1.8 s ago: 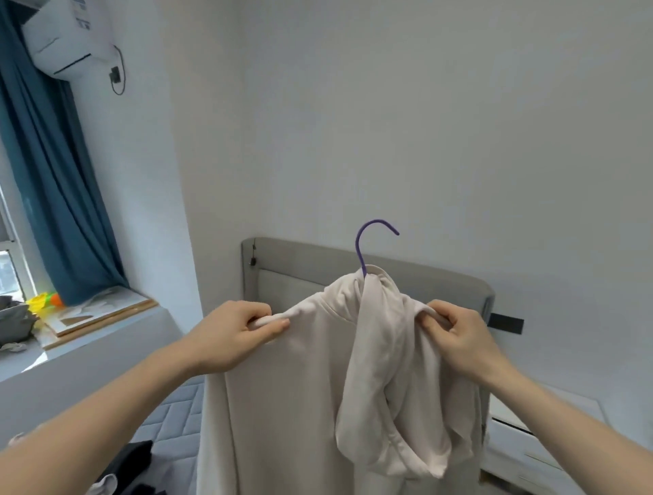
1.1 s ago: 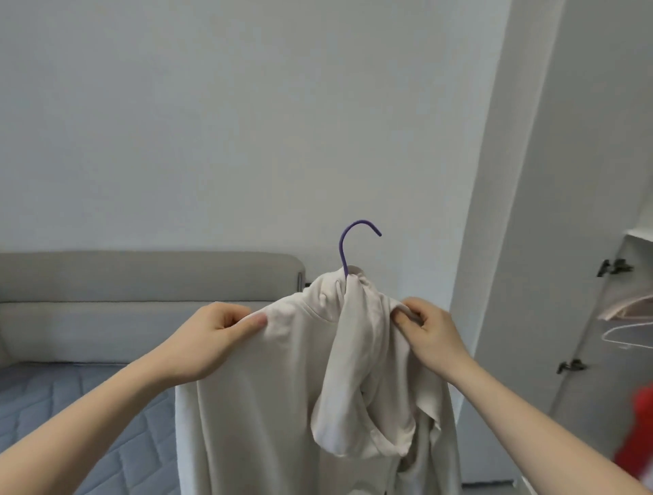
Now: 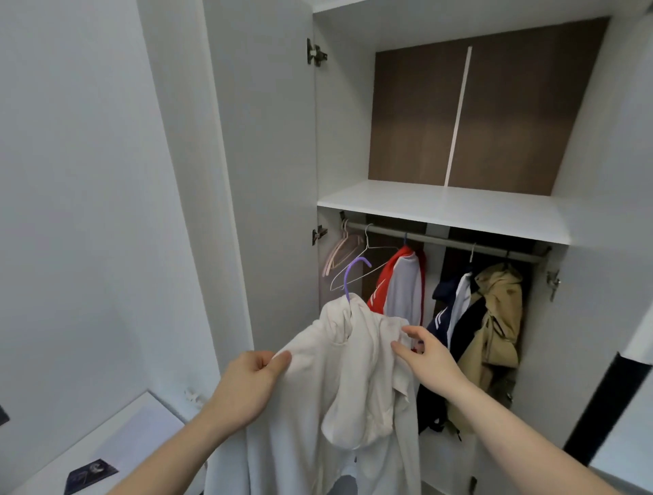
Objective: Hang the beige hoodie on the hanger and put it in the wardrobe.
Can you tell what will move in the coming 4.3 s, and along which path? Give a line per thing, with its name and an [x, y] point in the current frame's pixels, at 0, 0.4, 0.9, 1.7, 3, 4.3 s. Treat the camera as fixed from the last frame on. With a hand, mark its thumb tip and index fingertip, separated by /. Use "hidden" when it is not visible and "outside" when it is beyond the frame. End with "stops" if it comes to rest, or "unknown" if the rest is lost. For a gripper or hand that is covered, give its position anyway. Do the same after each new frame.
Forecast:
beige hoodie on purple hanger: [332, 398] [378, 355] [373, 327] [389, 307] [413, 306] [423, 276]
navy jacket with white stripes: [441, 327] [441, 327] [443, 257] [428, 273] [431, 253] hidden
left hand: [285, 352]/[257, 375] [335, 315]/[323, 328] [344, 296]/[335, 304] [372, 279]/[366, 288] [408, 290]/[408, 293] [302, 283]/[302, 279]
right hand: [390, 344]/[399, 328] [422, 317]/[431, 310] [430, 314]/[438, 297] [454, 322]/[458, 328] [442, 313]/[440, 306] [341, 266]/[347, 268]

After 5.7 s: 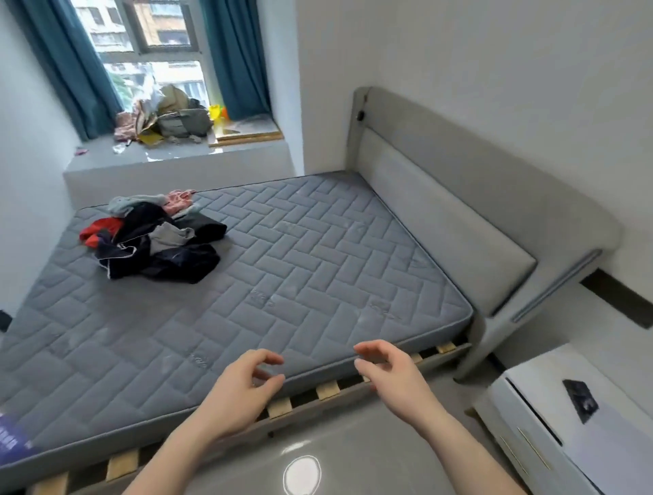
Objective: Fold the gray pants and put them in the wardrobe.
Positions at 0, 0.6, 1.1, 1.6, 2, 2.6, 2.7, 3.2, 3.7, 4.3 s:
gray short pants: [169, 237] [169, 237] [169, 237] [169, 237] [169, 237] [167, 235] [170, 236] [142, 257] [91, 267] [74, 318]
left hand: [284, 375]/[286, 363] [132, 306]/[130, 296] [67, 288]/[58, 273] [47, 270]/[48, 261] [61, 300]/[64, 297] [108, 335]/[100, 321] [107, 336]/[100, 322] [90, 326]/[95, 320] [52, 286]/[55, 272] [41, 312]/[57, 297]
right hand: [357, 362]/[356, 351] [198, 268]/[197, 265] [136, 241]/[133, 237] [109, 241]/[108, 237] [120, 254]/[122, 245] [152, 244]/[164, 228] [154, 246]/[169, 228] [131, 266]/[132, 271] [92, 253]/[92, 258] [65, 264]/[55, 270]

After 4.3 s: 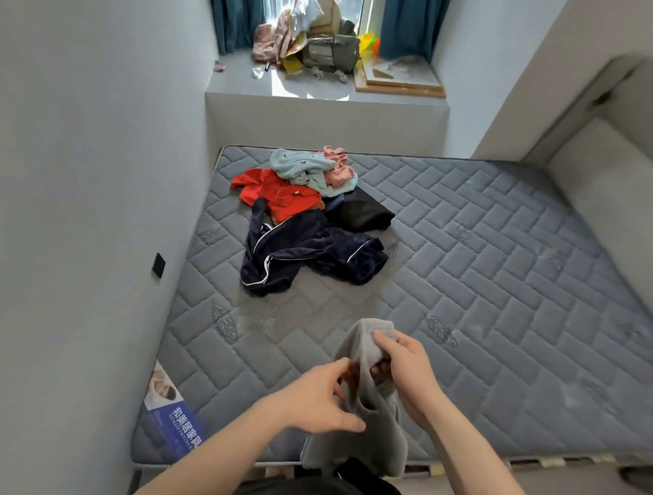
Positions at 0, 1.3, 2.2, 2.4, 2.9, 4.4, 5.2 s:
gray short pants: [365, 408] [293, 364] [311, 400] [315, 342] [319, 226] [335, 369] [352, 375]
left hand: [365, 426]/[362, 386] [211, 334]/[205, 313] [226, 372]/[225, 384] [239, 286]/[242, 296] [243, 230]/[247, 215] [329, 416]/[336, 398] [361, 396]/[363, 389]
right hand: [373, 335]/[370, 349] [365, 327]/[354, 330] [406, 392]/[393, 391] [413, 312]/[401, 308] [432, 249]/[415, 242] [387, 445]/[381, 438] [381, 394]/[382, 388]

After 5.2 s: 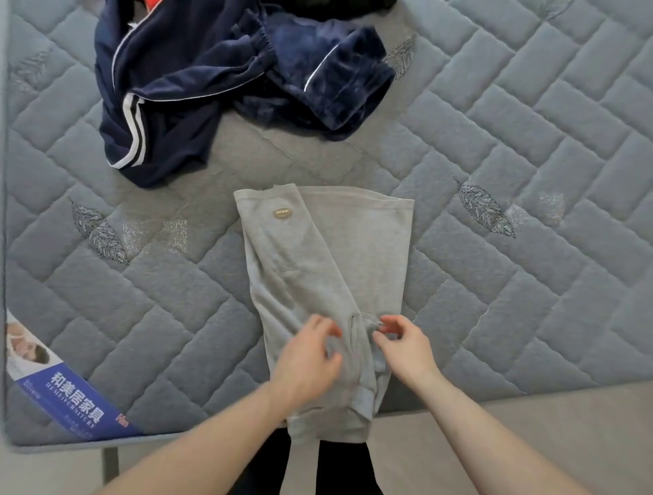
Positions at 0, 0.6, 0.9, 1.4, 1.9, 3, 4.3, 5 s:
gray short pants: [326, 301] [327, 300] [348, 307] [341, 302] [343, 295] [339, 316] [339, 366] [332, 370]
left hand: [336, 348]/[339, 335] [328, 214]/[323, 223] [408, 225]/[398, 230] [300, 204]/[283, 186] [303, 199]/[305, 192] [299, 248]/[301, 227] [292, 358]/[268, 338] [297, 386]/[296, 360]
right hand: [373, 333]/[376, 321] [363, 320]/[368, 323] [404, 332]/[403, 332] [395, 253]/[417, 245] [410, 206]/[404, 206] [395, 273]/[410, 244] [384, 370]/[403, 353] [364, 383]/[376, 361]

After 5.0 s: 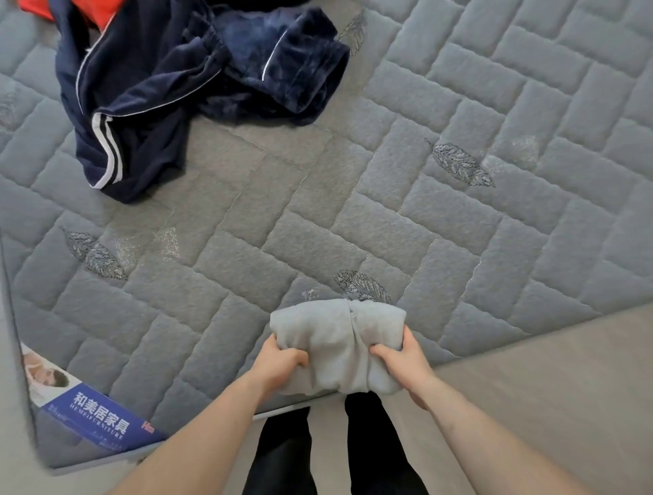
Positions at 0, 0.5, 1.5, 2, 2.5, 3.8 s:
gray short pants: [338, 344] [335, 483] hidden hidden hidden hidden
left hand: [305, 364]/[302, 341] [280, 422]/[279, 346] unknown
right hand: [370, 351]/[379, 329] [418, 457]/[433, 395] unknown

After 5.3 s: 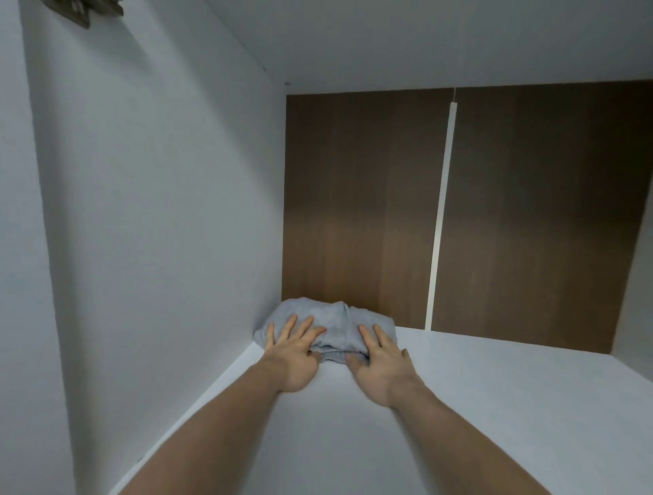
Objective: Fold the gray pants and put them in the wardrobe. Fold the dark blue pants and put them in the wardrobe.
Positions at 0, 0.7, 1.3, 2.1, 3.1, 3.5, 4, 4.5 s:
gray short pants: [329, 327] [330, 322] [363, 334] hidden hidden hidden hidden hidden
left hand: [316, 347]/[323, 322] [297, 365]/[293, 327] [284, 485]/[274, 434] unknown
right hand: [349, 349]/[361, 322] [353, 354]/[360, 326] [298, 395]/[280, 373] unknown

